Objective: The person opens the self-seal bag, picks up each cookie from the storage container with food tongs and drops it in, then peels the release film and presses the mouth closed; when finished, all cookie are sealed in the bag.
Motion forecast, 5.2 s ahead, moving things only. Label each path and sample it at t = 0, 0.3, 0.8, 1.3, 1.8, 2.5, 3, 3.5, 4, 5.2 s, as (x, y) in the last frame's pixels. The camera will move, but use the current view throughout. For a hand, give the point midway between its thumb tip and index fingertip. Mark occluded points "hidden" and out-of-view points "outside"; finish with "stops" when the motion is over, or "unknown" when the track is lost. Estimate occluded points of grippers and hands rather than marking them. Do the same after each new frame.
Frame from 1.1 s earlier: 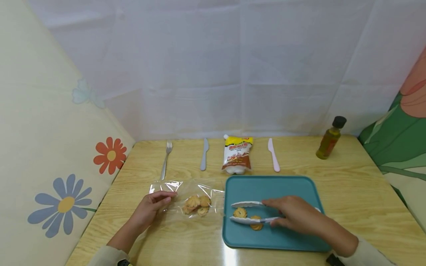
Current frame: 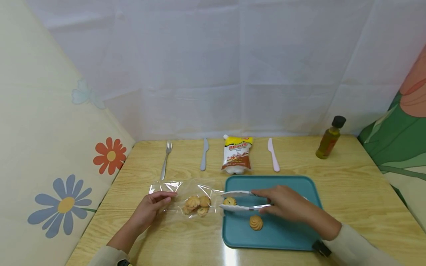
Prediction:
white and steel food tongs: (257, 200) (246, 196) (232, 195) (223, 198) (225, 198) (240, 198) (256, 206) (272, 215) (284, 222) (283, 216)
round cookie with dark specks: (230, 202) (220, 198) (205, 198) (195, 200) (200, 200) stops
right hand: (240, 201) (230, 196) (215, 195) (206, 197) (209, 198) (226, 198) (241, 205) (257, 213) (268, 221) (267, 215)

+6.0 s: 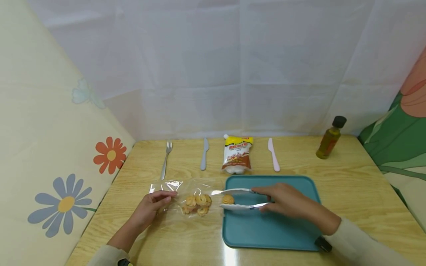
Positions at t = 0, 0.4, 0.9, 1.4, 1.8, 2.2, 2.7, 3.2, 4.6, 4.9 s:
white and steel food tongs: (256, 199) (244, 195) (234, 190) (235, 192) (229, 194) (225, 192) (231, 193) (253, 199) (352, 207) (368, 213)
round swirled butter cookie: (228, 199) (217, 197) (206, 193) (207, 195) (201, 196) (200, 194) (203, 187) stops
right hand: (240, 199) (228, 194) (218, 191) (219, 193) (214, 193) (210, 192) (217, 192) (238, 198) (333, 200) (348, 205)

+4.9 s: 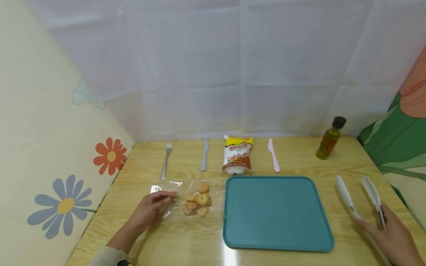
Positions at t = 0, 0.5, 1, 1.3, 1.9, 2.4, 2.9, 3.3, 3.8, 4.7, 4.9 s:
left hand: (162, 195) (162, 195) (164, 196) (166, 200) (167, 196) (189, 180) (206, 177) stops
right hand: (348, 205) (359, 207) (358, 204) (358, 204) (322, 188) (247, 183) (212, 179) (209, 182) (210, 177) (204, 179) (204, 179)

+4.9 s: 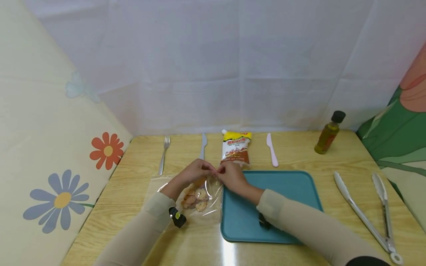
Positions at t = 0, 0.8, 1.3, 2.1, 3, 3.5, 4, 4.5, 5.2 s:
thin clear release film strip: hidden hidden hidden (221, 185) (224, 190) (230, 199) (240, 214) (281, 224) (347, 219)
right hand: (202, 173) (204, 172) (205, 172) (207, 171) (214, 180) (228, 190) (248, 208) (280, 210) (335, 201)

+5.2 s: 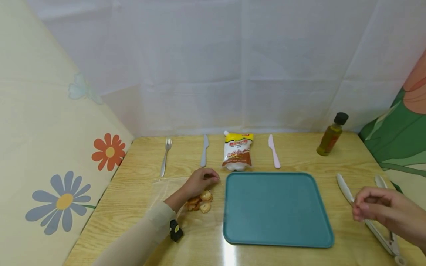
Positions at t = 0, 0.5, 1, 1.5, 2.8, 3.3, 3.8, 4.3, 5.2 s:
thin clear release film strip: (351, 222) (347, 216) (347, 214) (340, 204) hidden (330, 194) stops
right hand: (339, 203) (323, 186) (320, 178) (317, 175) (262, 185) (214, 212) (199, 219) (200, 210) (194, 217)

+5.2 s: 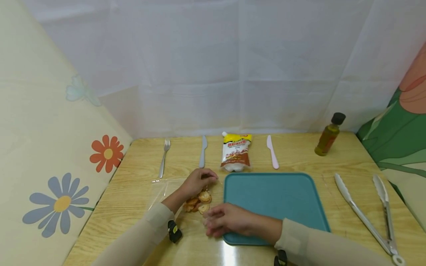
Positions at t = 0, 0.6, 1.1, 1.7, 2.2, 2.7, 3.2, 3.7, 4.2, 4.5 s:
clear self-seal plastic bag: (187, 204) (188, 204) (190, 202) (192, 185) (189, 189) (191, 189) (190, 187) (193, 184) (194, 185) (196, 187)
left hand: (204, 177) (202, 175) (186, 161) (144, 151) (128, 162) (133, 165) (140, 163) (145, 165) (165, 163) (179, 170)
right hand: (192, 218) (191, 222) (200, 201) (200, 168) (198, 162) (202, 162) (204, 153) (206, 159) (190, 162) (183, 170)

